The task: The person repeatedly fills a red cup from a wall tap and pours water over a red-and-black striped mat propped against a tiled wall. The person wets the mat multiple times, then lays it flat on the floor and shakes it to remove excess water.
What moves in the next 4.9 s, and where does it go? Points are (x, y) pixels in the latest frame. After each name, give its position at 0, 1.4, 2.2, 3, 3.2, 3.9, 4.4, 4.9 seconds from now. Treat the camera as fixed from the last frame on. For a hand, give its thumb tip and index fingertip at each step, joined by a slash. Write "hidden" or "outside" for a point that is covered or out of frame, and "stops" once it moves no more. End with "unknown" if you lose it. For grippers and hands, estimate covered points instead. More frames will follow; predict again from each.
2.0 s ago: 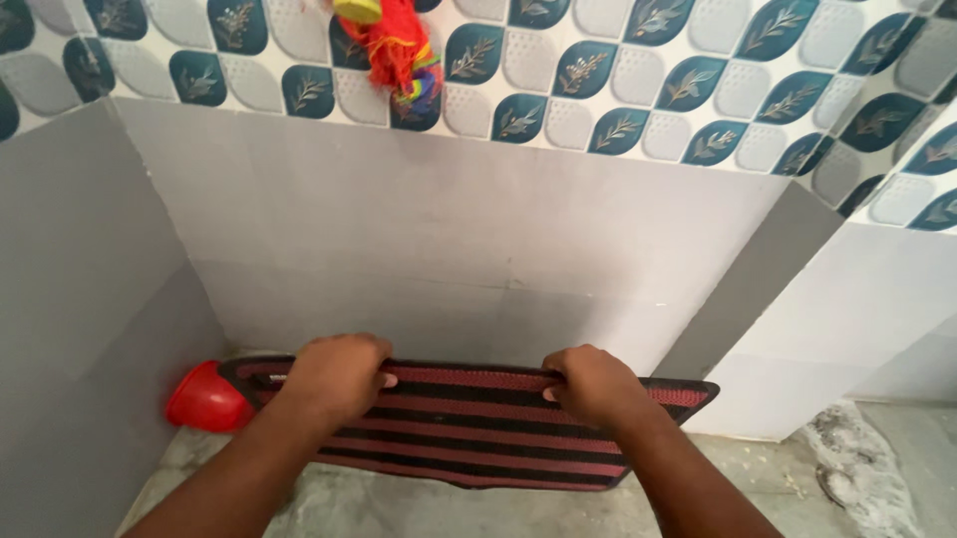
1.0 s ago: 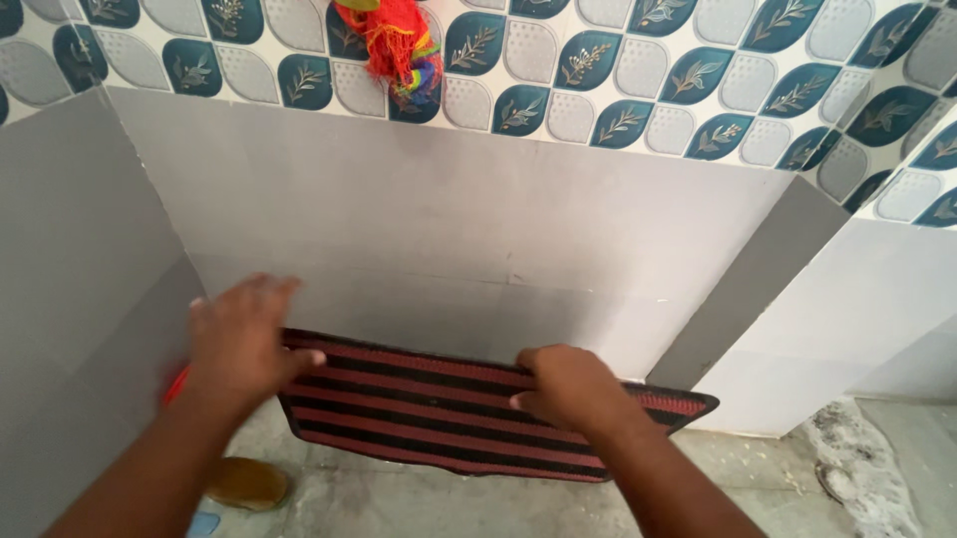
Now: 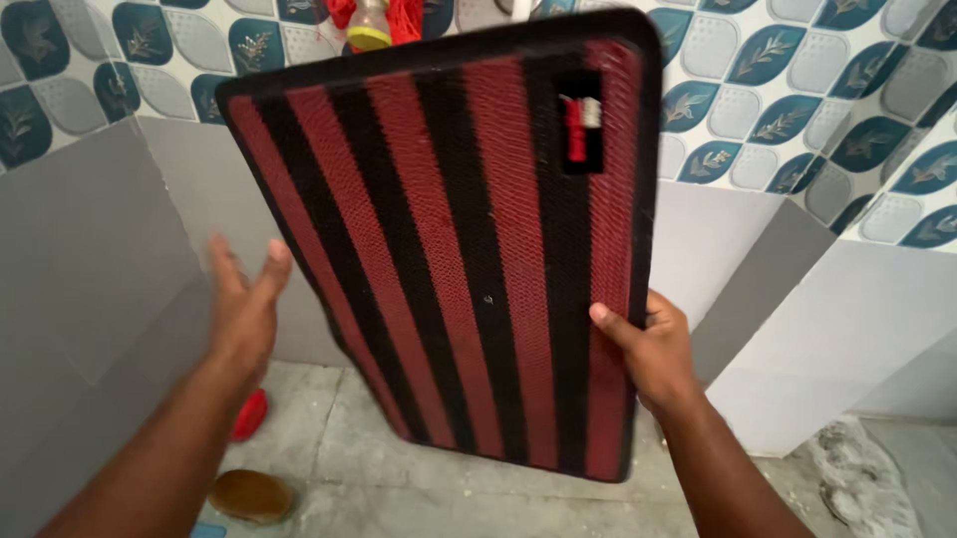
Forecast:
red-and-black striped mat: (467, 269) (497, 324) (476, 336) (475, 337) (475, 338) (471, 324) (479, 326) (473, 341)
left hand: (276, 243)/(214, 238) (350, 296)/(340, 312) (340, 327)/(339, 339) (340, 329)/(342, 339) (338, 330)/(341, 338) (327, 307)/(331, 319) (325, 316)/(339, 323) (349, 356)/(337, 354)
right hand: (594, 308)/(597, 297) (638, 326)/(645, 308) (599, 344)/(616, 321) (600, 344)/(614, 326) (599, 343)/(614, 324) (611, 319)/(624, 294) (614, 334)/(625, 315) (606, 358)/(609, 342)

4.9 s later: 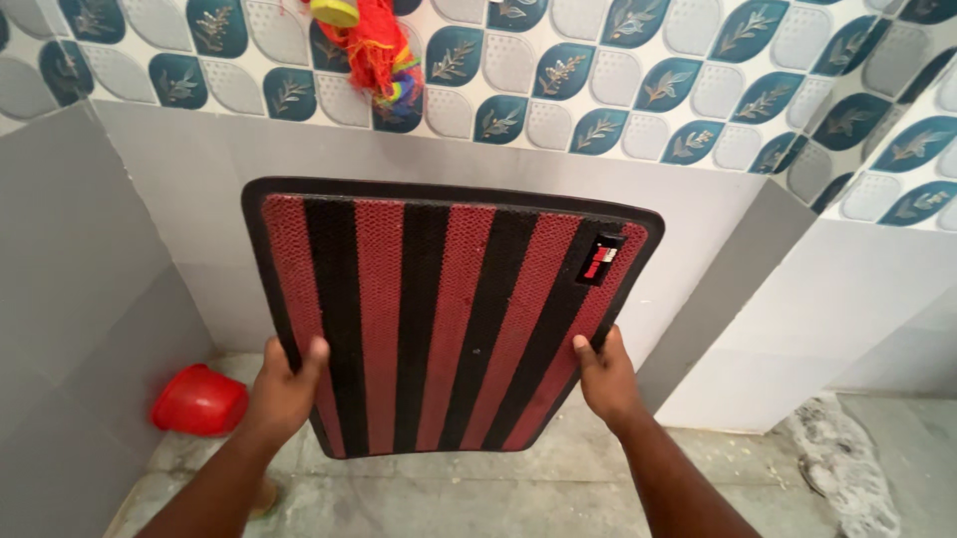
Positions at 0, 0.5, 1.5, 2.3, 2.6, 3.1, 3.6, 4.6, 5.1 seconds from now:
red-and-black striped mat: (446, 324) (455, 308) (418, 418) (431, 399) (420, 386) (432, 398) (435, 397) (435, 392) (434, 414)
left hand: (317, 345)/(304, 343) (321, 339)/(308, 344) (389, 393)/(365, 377) (383, 360)/(358, 350) (372, 335)/(354, 320) (375, 360)/(351, 356) (377, 349)/(363, 343) (369, 346)/(350, 343) (372, 363)/(362, 355)
right hand: (578, 336)/(581, 321) (596, 323)/(605, 310) (571, 390)/(585, 368) (578, 372)/(593, 357) (592, 366)/(605, 354) (585, 374)/(596, 357) (578, 375)/(587, 354) (588, 365)/(599, 353) (586, 387)/(595, 364)

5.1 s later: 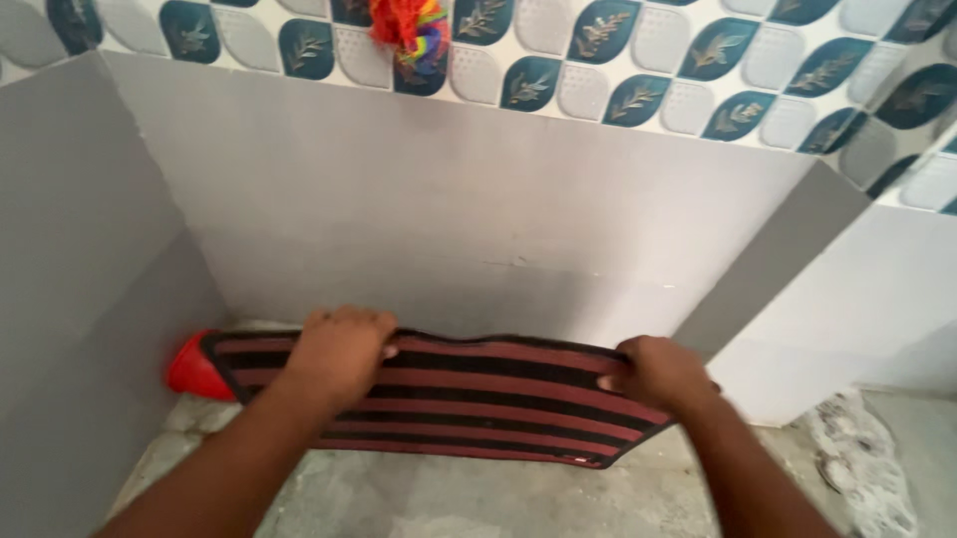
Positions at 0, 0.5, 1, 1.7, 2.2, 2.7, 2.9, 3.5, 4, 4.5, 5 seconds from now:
left hand: (393, 346)/(382, 337) (394, 345)/(383, 337) (397, 348)/(383, 340) (397, 346)/(383, 341) (399, 348)/(385, 343) (398, 341)/(393, 338) (397, 343)/(389, 339) (401, 346)/(388, 338) (400, 348)/(382, 340) (451, 359)/(394, 357) (448, 353)/(390, 363)
right hand: (609, 378)/(619, 355) (602, 380)/(615, 368) (604, 381)/(618, 370) (603, 379)/(619, 371) (603, 378)/(616, 370) (610, 369)/(623, 360) (609, 369)/(621, 358) (611, 378)/(624, 366) (612, 382)/(625, 370) (555, 382)/(581, 380) (600, 309)/(582, 321)

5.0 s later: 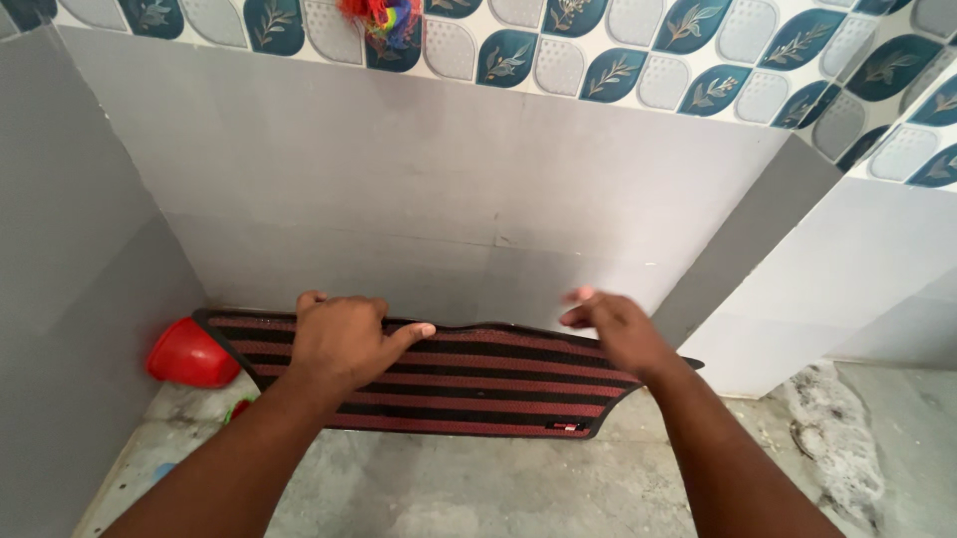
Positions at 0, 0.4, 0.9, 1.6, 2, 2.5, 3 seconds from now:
left hand: (430, 332)/(371, 343) (431, 333)/(371, 342) (433, 332)/(377, 335) (392, 334)/(379, 304) (391, 329)/(378, 313) (386, 330)/(375, 315) (384, 320)/(369, 317)
right hand: (581, 289)/(564, 302) (562, 312)/(570, 275) (522, 354)/(533, 333) (525, 347)/(539, 332) (528, 345)/(535, 329) stops

